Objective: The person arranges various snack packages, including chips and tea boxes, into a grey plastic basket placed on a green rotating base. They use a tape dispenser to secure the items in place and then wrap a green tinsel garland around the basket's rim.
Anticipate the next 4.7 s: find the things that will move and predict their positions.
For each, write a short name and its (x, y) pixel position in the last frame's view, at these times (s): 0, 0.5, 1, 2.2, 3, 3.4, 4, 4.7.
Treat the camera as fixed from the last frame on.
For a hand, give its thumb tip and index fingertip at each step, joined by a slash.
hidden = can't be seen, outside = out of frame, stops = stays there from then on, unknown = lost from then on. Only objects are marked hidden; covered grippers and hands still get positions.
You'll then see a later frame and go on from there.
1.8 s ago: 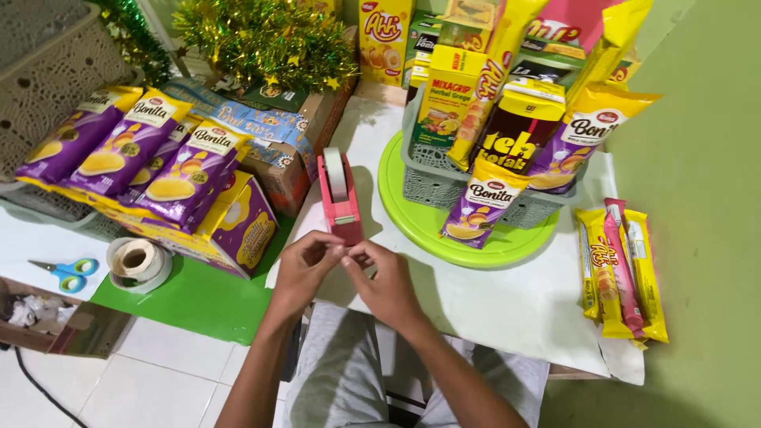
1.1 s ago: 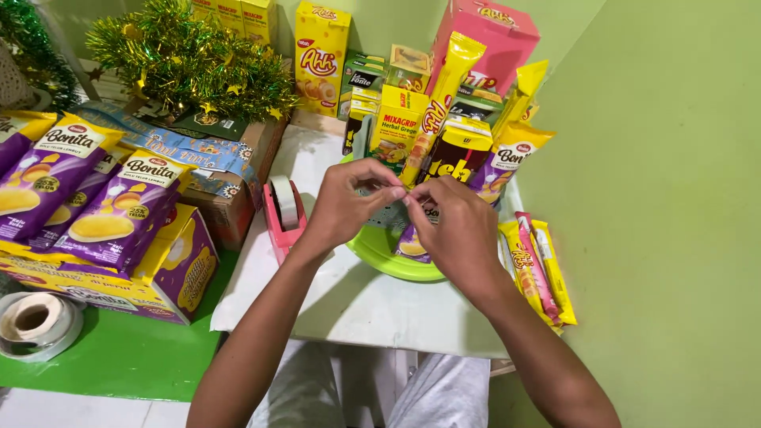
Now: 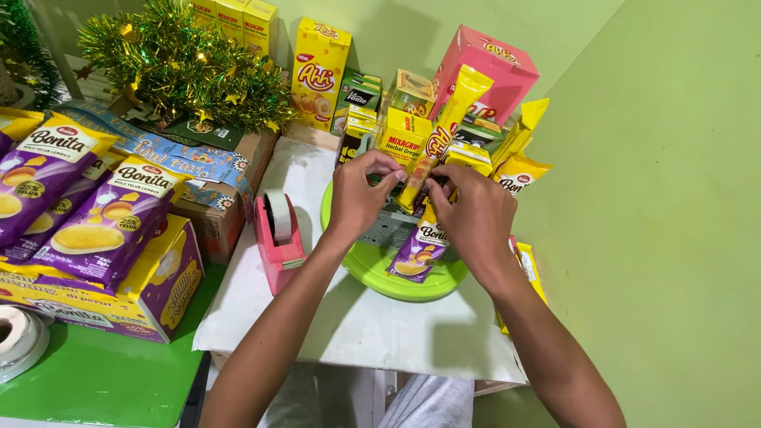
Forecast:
purple and yellow Bonita snack packet: (516, 178) (516, 178) (516, 178) (516, 178) (516, 178) (516, 178) (511, 193) (509, 191)
grey plastic basket of snacks: (398, 227) (398, 227) (398, 227) (398, 227) (420, 228) (429, 230) (458, 230) (476, 231)
round green turntable: (400, 256) (400, 256) (400, 256) (400, 256) (395, 254) (403, 255) (419, 257) (422, 255)
left hand: (403, 174)/(403, 167) (402, 173)/(401, 169) (404, 177)/(398, 168) (404, 169)/(397, 170) (401, 167)/(389, 166) (406, 165)/(394, 168) (412, 206)/(428, 201) (478, 186)/(506, 175)
right hand: (434, 184)/(434, 173) (436, 181)/(437, 176) (431, 181)/(434, 174) (431, 172)/(438, 168) (466, 183)/(470, 183) (568, 208)/(577, 199) (497, 216)/(536, 188) (494, 207)/(539, 180)

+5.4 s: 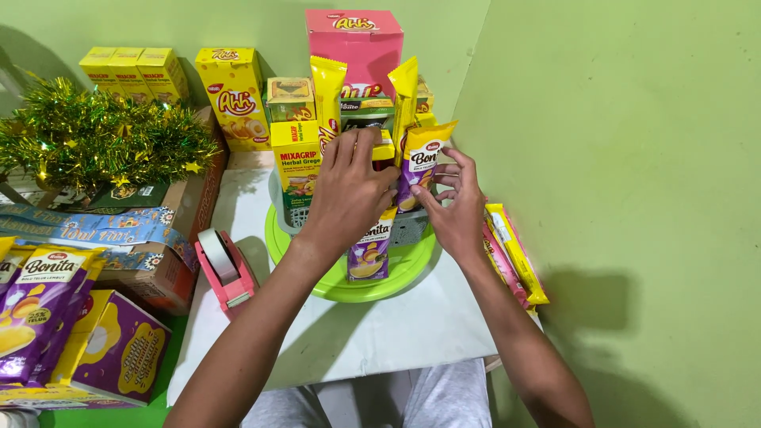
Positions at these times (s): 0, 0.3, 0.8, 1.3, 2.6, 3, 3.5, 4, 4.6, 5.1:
left hand: (391, 184)/(394, 177) (395, 186)/(398, 182) (395, 191)/(394, 179) (391, 187)/(389, 182) (387, 172)/(397, 155) (391, 177)/(398, 156) (392, 173)/(397, 164) (367, 194)/(381, 201) (353, 282)/(331, 254) (355, 276)/(352, 263)
right hand: (413, 187)/(448, 149) (414, 187)/(449, 149) (415, 188)/(450, 149) (410, 188)/(446, 147) (393, 189)/(443, 142) (392, 188)/(446, 139) (391, 186)/(447, 139) (407, 199)/(439, 168) (393, 267)/(404, 242) (389, 267)/(391, 258)

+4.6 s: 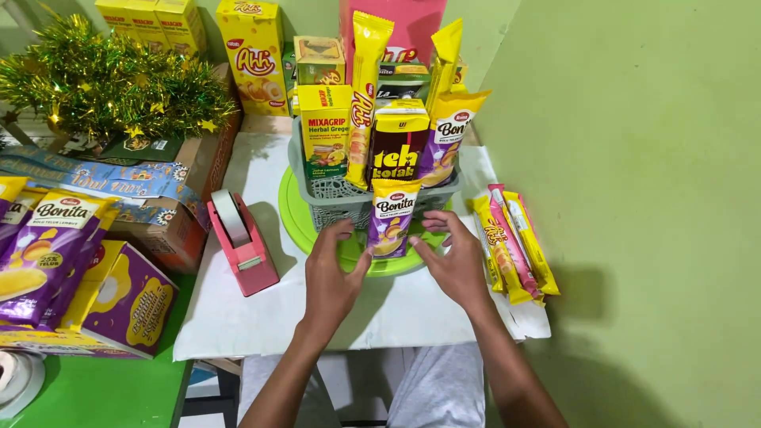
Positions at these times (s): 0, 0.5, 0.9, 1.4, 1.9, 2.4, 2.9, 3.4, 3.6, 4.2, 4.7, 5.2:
purple and yellow Bonita snack packet: (391, 218) (392, 215) (369, 218) (333, 124) (336, 143) (342, 144) stops
left hand: (370, 252)/(350, 222) (370, 248)/(369, 234) (345, 252)/(340, 237) (309, 153)/(302, 136) (315, 170)/(304, 154) (318, 167)/(312, 156) (317, 164)/(311, 155) (319, 167)/(310, 158) (319, 168)/(312, 157) (322, 170)/(315, 160) (323, 170)/(314, 162) (338, 168)/(315, 166)
right hand: (412, 241)/(425, 217) (406, 241)/(408, 233) (392, 252)/(390, 244) (356, 170)/(355, 163) (358, 179)/(363, 175) (368, 176)/(368, 172) (373, 175)/(369, 170) (374, 173)/(378, 172) (377, 174)/(378, 174) (382, 172)/(385, 172) (380, 175)/(383, 173) (366, 176)/(376, 163)

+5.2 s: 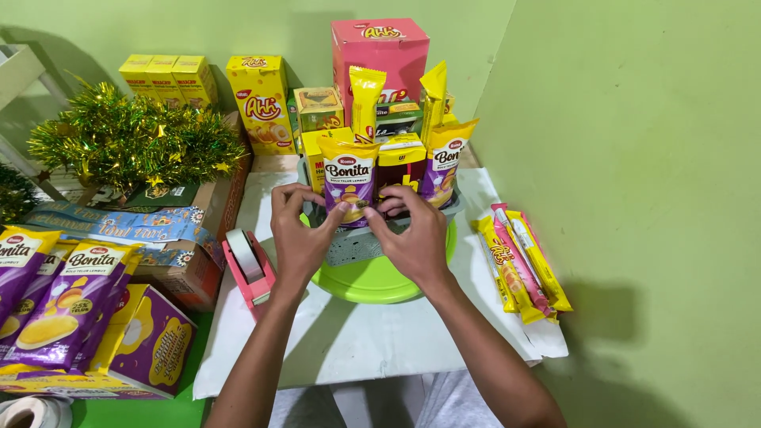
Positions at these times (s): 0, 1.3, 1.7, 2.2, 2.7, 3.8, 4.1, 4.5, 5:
right hand: (369, 210)/(378, 198) (373, 206)/(373, 195) (380, 209)/(383, 208) (383, 210)/(377, 205) (385, 213)/(377, 206) (381, 208)/(388, 203) (379, 207)/(391, 199) (380, 208)/(395, 198) (380, 205)/(400, 196)

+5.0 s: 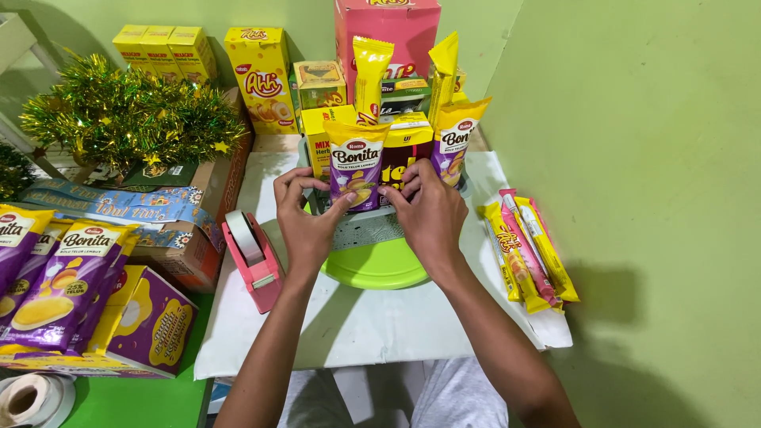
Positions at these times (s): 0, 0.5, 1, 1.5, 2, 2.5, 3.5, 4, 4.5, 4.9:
left hand: (352, 192)/(322, 189) (352, 193)/(322, 189) (323, 187)/(318, 189) (320, 185)/(315, 186) (317, 183)/(314, 182) (318, 182)/(312, 176) (320, 186)/(316, 181) (314, 194)/(315, 192) stops
right hand: (385, 189)/(406, 181) (387, 188)/(409, 186) (387, 188)/(405, 185) (341, 177)/(328, 149) (337, 184)/(323, 141) (336, 186)/(322, 143) (343, 184)/(324, 146) (339, 187)/(312, 170) stops

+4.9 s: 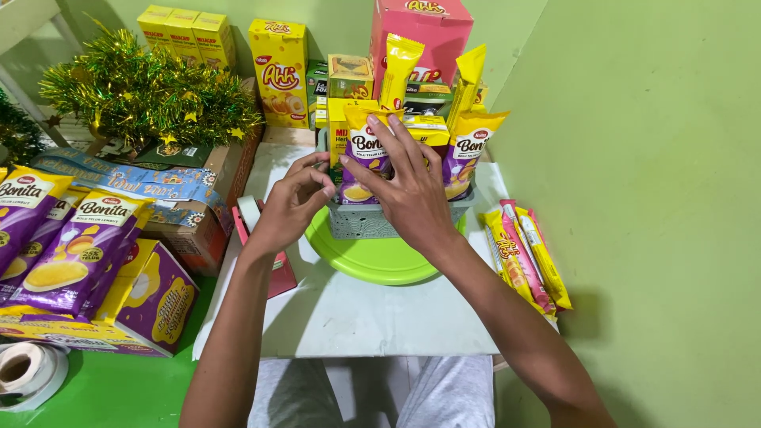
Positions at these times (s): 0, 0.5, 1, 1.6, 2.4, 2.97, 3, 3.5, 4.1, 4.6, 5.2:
left hand: (334, 189)/(335, 185) (338, 200)/(338, 194) (338, 198)/(334, 188) (341, 190)/(327, 181) (348, 180)/(333, 171) (339, 171)/(333, 165) (339, 171)/(333, 165) (341, 169)/(333, 162) (336, 166)/(333, 161) (338, 163)/(333, 159) (341, 160)/(327, 157)
right hand: (362, 179)/(342, 159) (360, 180)/(343, 160) (362, 178)/(345, 160) (363, 178)/(345, 157) (365, 180)/(350, 153) (389, 205)/(388, 187) (387, 206)/(387, 188) (381, 214)/(379, 197) (381, 217)/(380, 204) stops

